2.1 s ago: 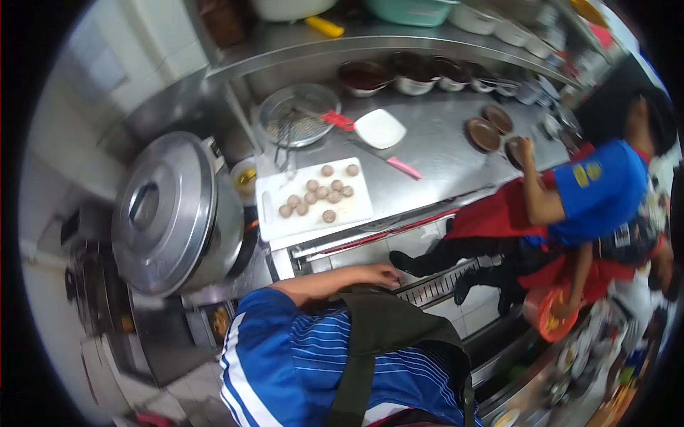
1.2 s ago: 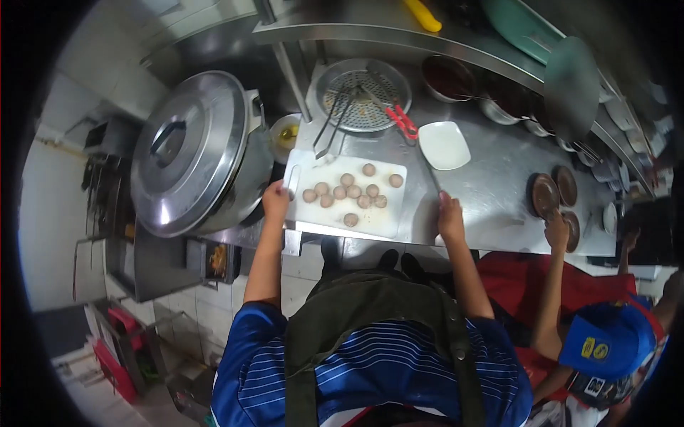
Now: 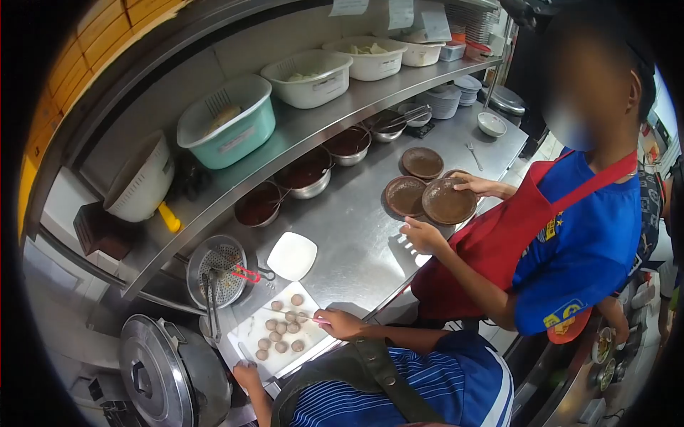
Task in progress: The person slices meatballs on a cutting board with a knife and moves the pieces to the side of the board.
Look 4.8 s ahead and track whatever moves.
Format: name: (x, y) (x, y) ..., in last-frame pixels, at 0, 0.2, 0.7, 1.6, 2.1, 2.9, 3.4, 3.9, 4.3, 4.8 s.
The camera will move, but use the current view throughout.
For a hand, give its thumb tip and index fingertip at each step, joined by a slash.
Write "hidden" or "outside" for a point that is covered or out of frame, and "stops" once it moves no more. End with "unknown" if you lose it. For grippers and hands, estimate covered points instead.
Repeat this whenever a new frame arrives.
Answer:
pink-handled knife: (306, 317) (308, 309) (305, 287) (287, 363) (285, 366) (287, 362) (281, 361) (280, 356) (289, 350) (293, 368)
brown meatball: (262, 354) (262, 354) (265, 348) (286, 347) (293, 345) (292, 347) (292, 347) (292, 347) hidden hidden
left hand: (249, 364)/(246, 365) (255, 363)/(251, 362) (272, 353)/(262, 341) (269, 363)/(261, 359) (268, 361)/(265, 360) (266, 358)/(264, 354) (266, 359)/(264, 356) (265, 359)/(264, 357) (259, 350)/(255, 345) (243, 353)/(231, 348)
right hand: (321, 325)/(316, 318) (327, 319)/(321, 311) (318, 303)/(318, 296) (299, 371)/(305, 367) (302, 375)/(301, 371) (302, 371)/(305, 368) (291, 369)/(295, 367) (293, 366)/(294, 362) (296, 361)/(297, 358) (304, 376)/(309, 372)

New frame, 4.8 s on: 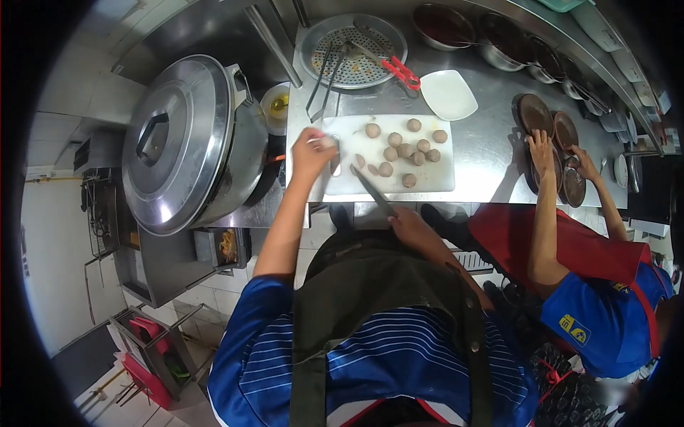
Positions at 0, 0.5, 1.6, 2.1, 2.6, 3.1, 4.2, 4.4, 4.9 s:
pink-handled knife: (381, 201) (376, 192) (370, 199) (384, 213) (408, 196) (380, 186) (383, 190) (382, 192) (376, 186)
brown meatball: (327, 143) (347, 175) (345, 174) (353, 170) hidden hidden hidden hidden hidden
left hand: (336, 149)/(324, 136) (344, 177)/(344, 171) (342, 176)/(343, 173) (349, 176)/(347, 168) (380, 135)/(375, 120) (356, 178)/(353, 164) (362, 170)/(360, 164) (361, 171)/(360, 166) (354, 171)/(355, 167)
right hand: (391, 217)/(395, 216) (385, 208)/(389, 207) (384, 215)/(385, 215) (389, 223)/(393, 228) (417, 215)/(422, 217) (390, 205)/(394, 207) (393, 207)/(396, 207) (394, 210)/(396, 213) (388, 206)/(391, 207)

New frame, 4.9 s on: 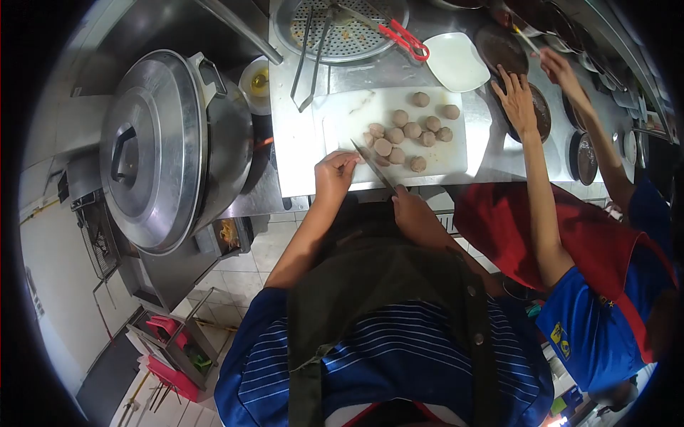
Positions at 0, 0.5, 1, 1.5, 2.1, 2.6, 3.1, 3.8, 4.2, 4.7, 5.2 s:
pink-handled knife: (382, 176) (374, 168) (413, 180) (427, 187) (434, 185) (436, 188) (440, 186) (463, 184) (471, 181) (442, 184) (390, 179)
left hand: (355, 160)/(355, 154) (358, 162)/(357, 156) (374, 156)/(365, 143) (363, 151)/(364, 139) (361, 136)/(365, 127) (359, 150)/(342, 131) (364, 155)/(351, 141) (371, 135)/(371, 119) (393, 157)/(390, 148) (367, 150)/(368, 142) (346, 148)/(342, 138)
right hand: (396, 199)/(399, 198) (381, 185)/(383, 177) (422, 213)/(425, 211) (431, 207)/(431, 201) (458, 190)/(459, 181) (444, 208)/(444, 201) (446, 212)/(448, 206) (466, 213)/(478, 206) (471, 209)/(480, 201) (449, 211)/(458, 202) (401, 197)/(404, 189)

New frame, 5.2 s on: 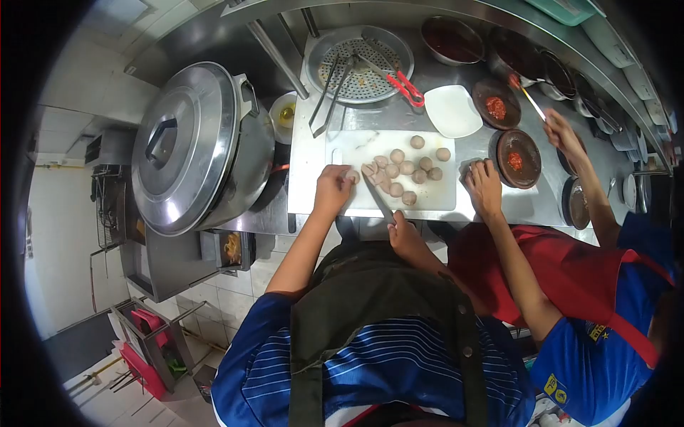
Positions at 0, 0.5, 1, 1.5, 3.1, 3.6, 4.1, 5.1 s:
pink-handled knife: (383, 207) (377, 206) (370, 202) (378, 215) (373, 198) (374, 211) (370, 208) (368, 201)
brown meatball: (392, 170) (392, 170) (392, 170) (392, 170) (343, 187) (349, 186) (353, 187) (354, 187)
left hand: (348, 175)/(346, 167) (354, 183)/(353, 180) (352, 185)/(350, 182) (349, 181)/(348, 178) (343, 194)/(342, 179) (351, 186)/(348, 178) stops
right hand: (390, 224)/(395, 218) (383, 218)/(384, 211) (384, 224)/(384, 222) (381, 227)/(380, 231) (376, 217)/(380, 217) (468, 183)/(469, 176) (379, 225)/(384, 222) (378, 221)/(381, 223)

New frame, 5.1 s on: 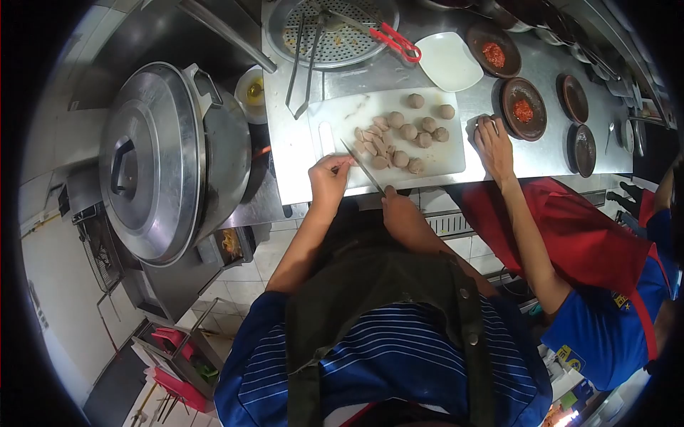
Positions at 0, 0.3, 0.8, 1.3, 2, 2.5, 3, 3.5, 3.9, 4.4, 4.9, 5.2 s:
pink-handled knife: (372, 178) (365, 173) (428, 179) (377, 174) (373, 180) (368, 179) (410, 198) (398, 186) (373, 165) (378, 185) (385, 175) (380, 181)
brown meatball: (395, 120) (395, 120) (395, 120) (395, 120) (395, 120) (395, 120) (395, 120) (351, 126) (346, 165) (350, 162) stops
left hand: (349, 161)/(350, 157) (350, 162)/(350, 159) (380, 170)/(380, 158) (347, 171)/(339, 165) (349, 168)/(348, 165) (344, 171)/(344, 166) (352, 156)/(355, 146) (363, 133)/(354, 116) (350, 169)/(342, 160) (347, 167)/(345, 162) (357, 161)/(355, 157) (350, 163)/(352, 158)
right hand: (387, 199)/(390, 199) (381, 192)/(383, 189) (432, 208)/(432, 208) (387, 193)/(391, 195) (388, 194)/(390, 192) (383, 193)/(386, 192) (424, 214)/(427, 219) (415, 206)/(418, 209) (384, 182)/(385, 185) (391, 204)/(394, 203) (396, 191)/(398, 189) (395, 201)/(397, 202)

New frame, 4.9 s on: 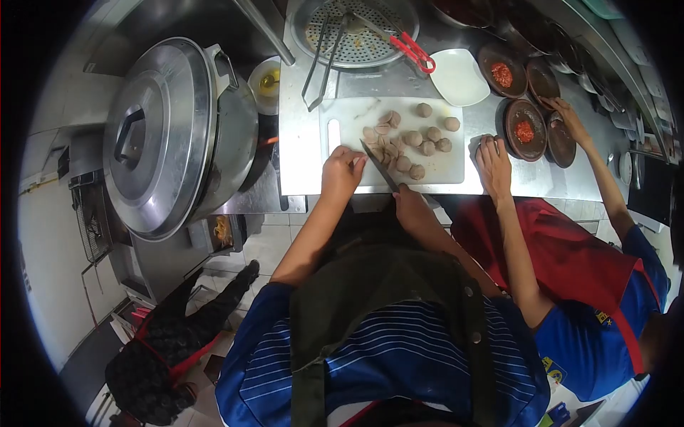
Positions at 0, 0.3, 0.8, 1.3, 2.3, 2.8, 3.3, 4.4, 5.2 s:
pink-handled knife: (387, 177) (381, 182) (376, 182) (394, 206) (378, 183) (372, 174) (367, 171) (375, 166) (374, 176)
brown meatball: (403, 164) (403, 164) (403, 164) (403, 164) (403, 164) (403, 164) (403, 164) (335, 162) (358, 159)
left hand: (362, 160)/(360, 156) (355, 161)/(357, 157) (352, 164)/(352, 161) (354, 163)/(355, 154) (353, 167)/(351, 163) (352, 168)/(352, 164) (354, 171)/(352, 166) (341, 170)/(333, 153) (357, 163)/(354, 159)
right hand: (395, 194)/(398, 193) (393, 203)/(396, 204) (390, 199)/(391, 199) (405, 220)/(409, 223) (394, 205)/(397, 206) (387, 189)/(389, 191) (378, 188)/(381, 188) (382, 184)/(384, 185) (388, 196)/(391, 196)

